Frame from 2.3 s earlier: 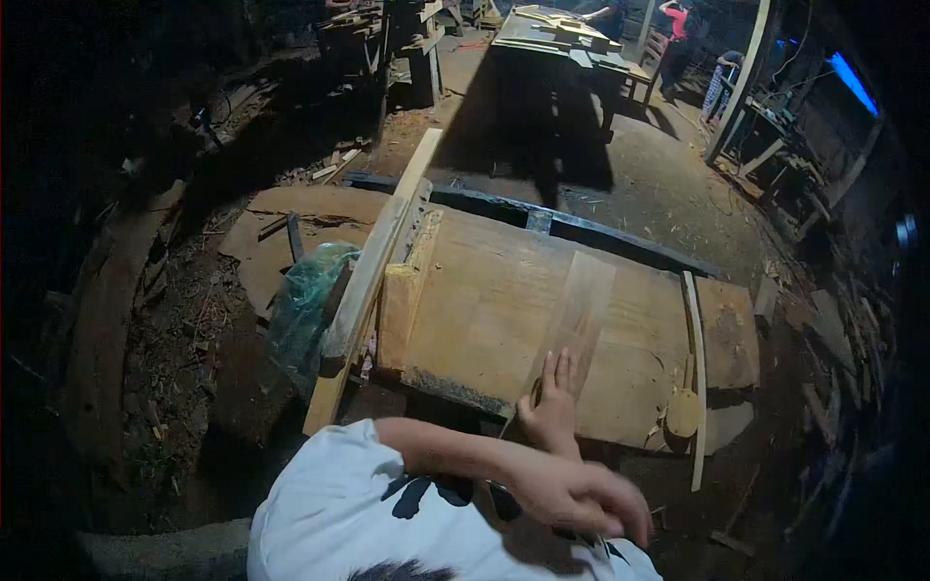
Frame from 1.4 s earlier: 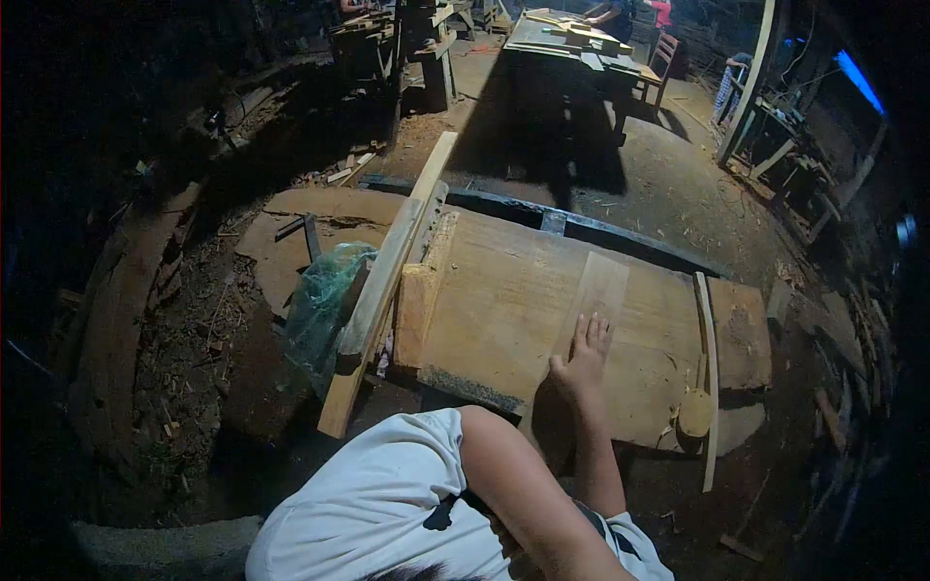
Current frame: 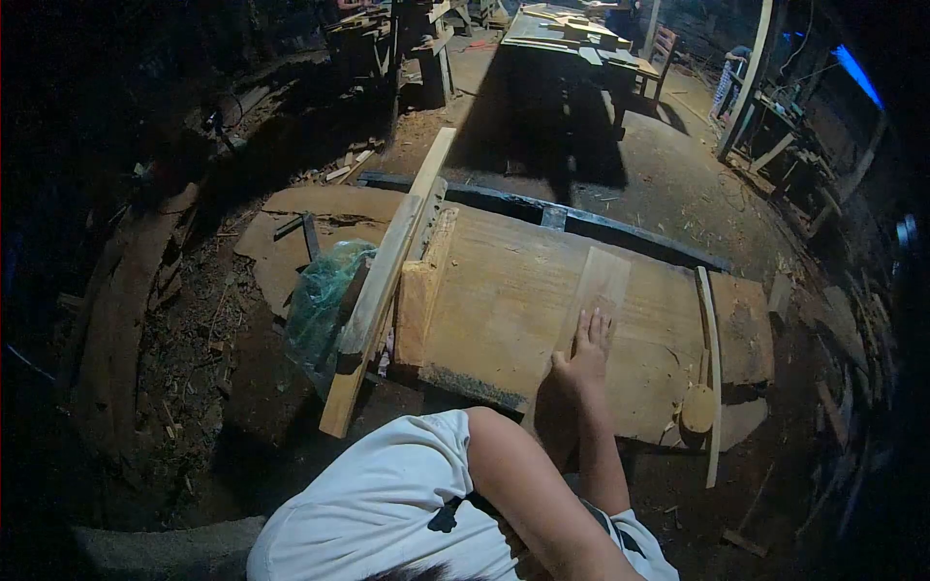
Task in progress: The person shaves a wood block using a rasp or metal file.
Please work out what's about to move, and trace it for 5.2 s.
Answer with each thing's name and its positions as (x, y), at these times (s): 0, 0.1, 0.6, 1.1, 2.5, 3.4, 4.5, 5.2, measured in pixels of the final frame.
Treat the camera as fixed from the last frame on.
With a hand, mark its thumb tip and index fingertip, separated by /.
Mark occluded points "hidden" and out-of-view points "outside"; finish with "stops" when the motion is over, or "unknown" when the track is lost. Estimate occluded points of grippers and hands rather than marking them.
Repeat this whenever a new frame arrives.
wide flat wooden plank: (589, 341) (588, 341) (587, 341) (586, 340) (586, 337) (584, 345) (580, 358) (575, 341)
left hand: outside outside outside (573, 365)/(584, 328) (588, 411)/(593, 374) (603, 355)/(609, 339) (601, 336)/(611, 325) (565, 403)/(581, 385)

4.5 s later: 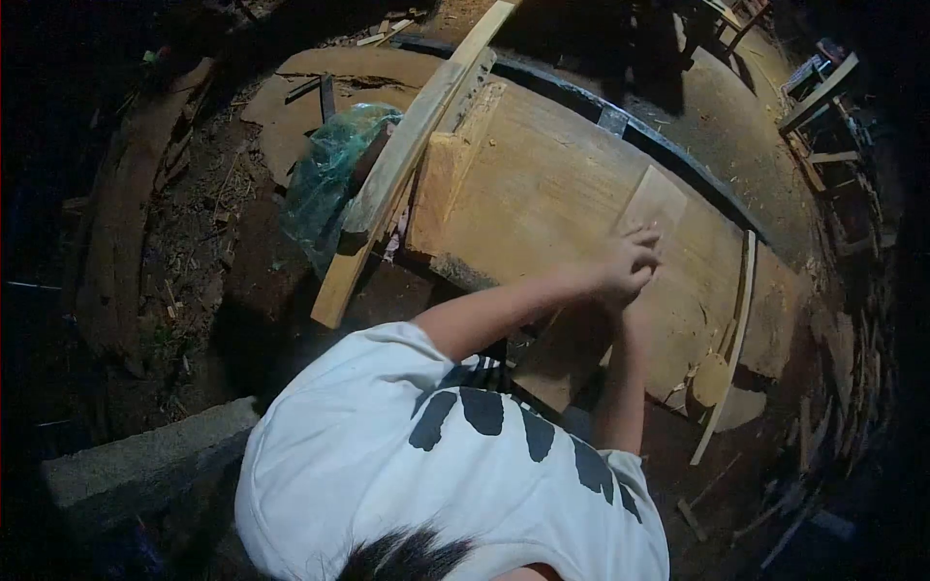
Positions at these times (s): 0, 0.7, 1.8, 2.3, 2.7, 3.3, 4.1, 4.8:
wide flat wooden plank: (610, 283) (619, 269) (659, 308) (696, 320) (704, 327) (704, 336) (710, 342) (710, 342)
short orange wood block: (437, 193) (437, 193) (438, 190) (461, 205) (499, 231) (609, 296) (636, 299) (647, 305)
metal file with cloth-wrapped handle: hidden hidden hidden hidden (413, 208) (413, 208) (413, 174) (616, 308)
left hand: (646, 272)/(658, 261) (602, 351)/(625, 334) (445, 234)/(406, 197) (451, 249)/(423, 207) (494, 277)/(467, 236) (486, 259)/(475, 232) (386, 226)/(382, 232) (573, 326)/(569, 319)
right hand: (628, 254)/(643, 238) (553, 304)/(581, 273) (641, 306)/(656, 265) (675, 323)/(698, 293) (686, 328)/(710, 301) (693, 330)/(710, 305) (635, 315)/(628, 302) (640, 308)/(641, 301)

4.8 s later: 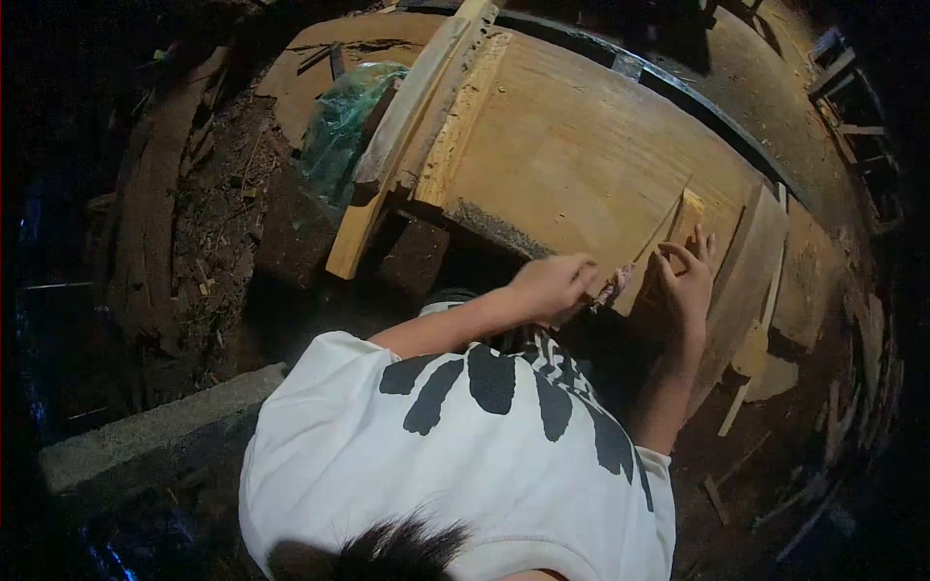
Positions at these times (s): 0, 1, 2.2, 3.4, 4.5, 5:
metal file with cloth-wrapped handle: (639, 256) (641, 236) stops
green plastic bag: (341, 128) (328, 91) (444, 38) (431, 63) (427, 142) (446, 155)
left hand: (589, 269)/(587, 263) (287, 79)/(278, 87) outside (346, 61)/(362, 55) (344, 226)/(350, 213) (449, 185)/(449, 166)

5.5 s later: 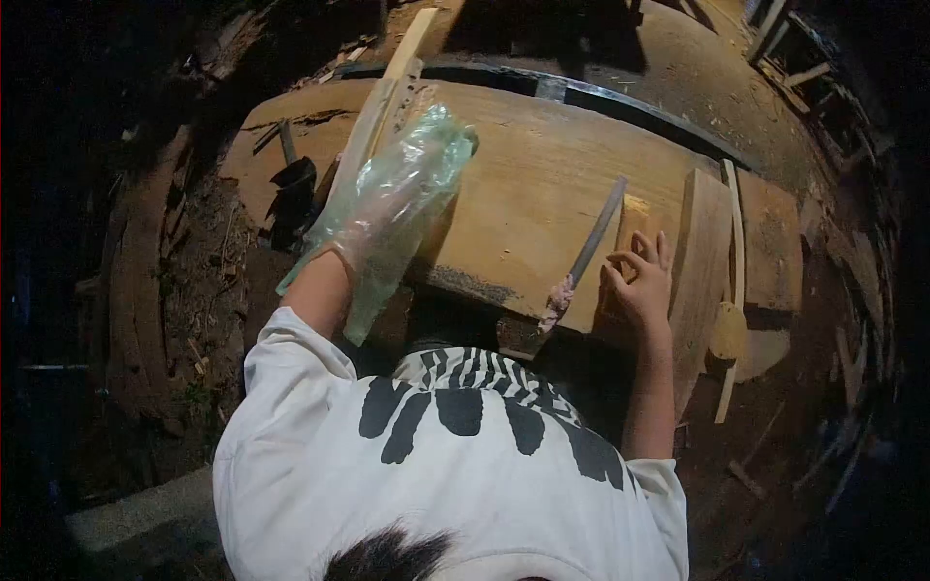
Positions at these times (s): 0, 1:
green plastic bag: (389, 206) (394, 177)
left hand: (433, 192)/(432, 175) (390, 202)/(395, 184)

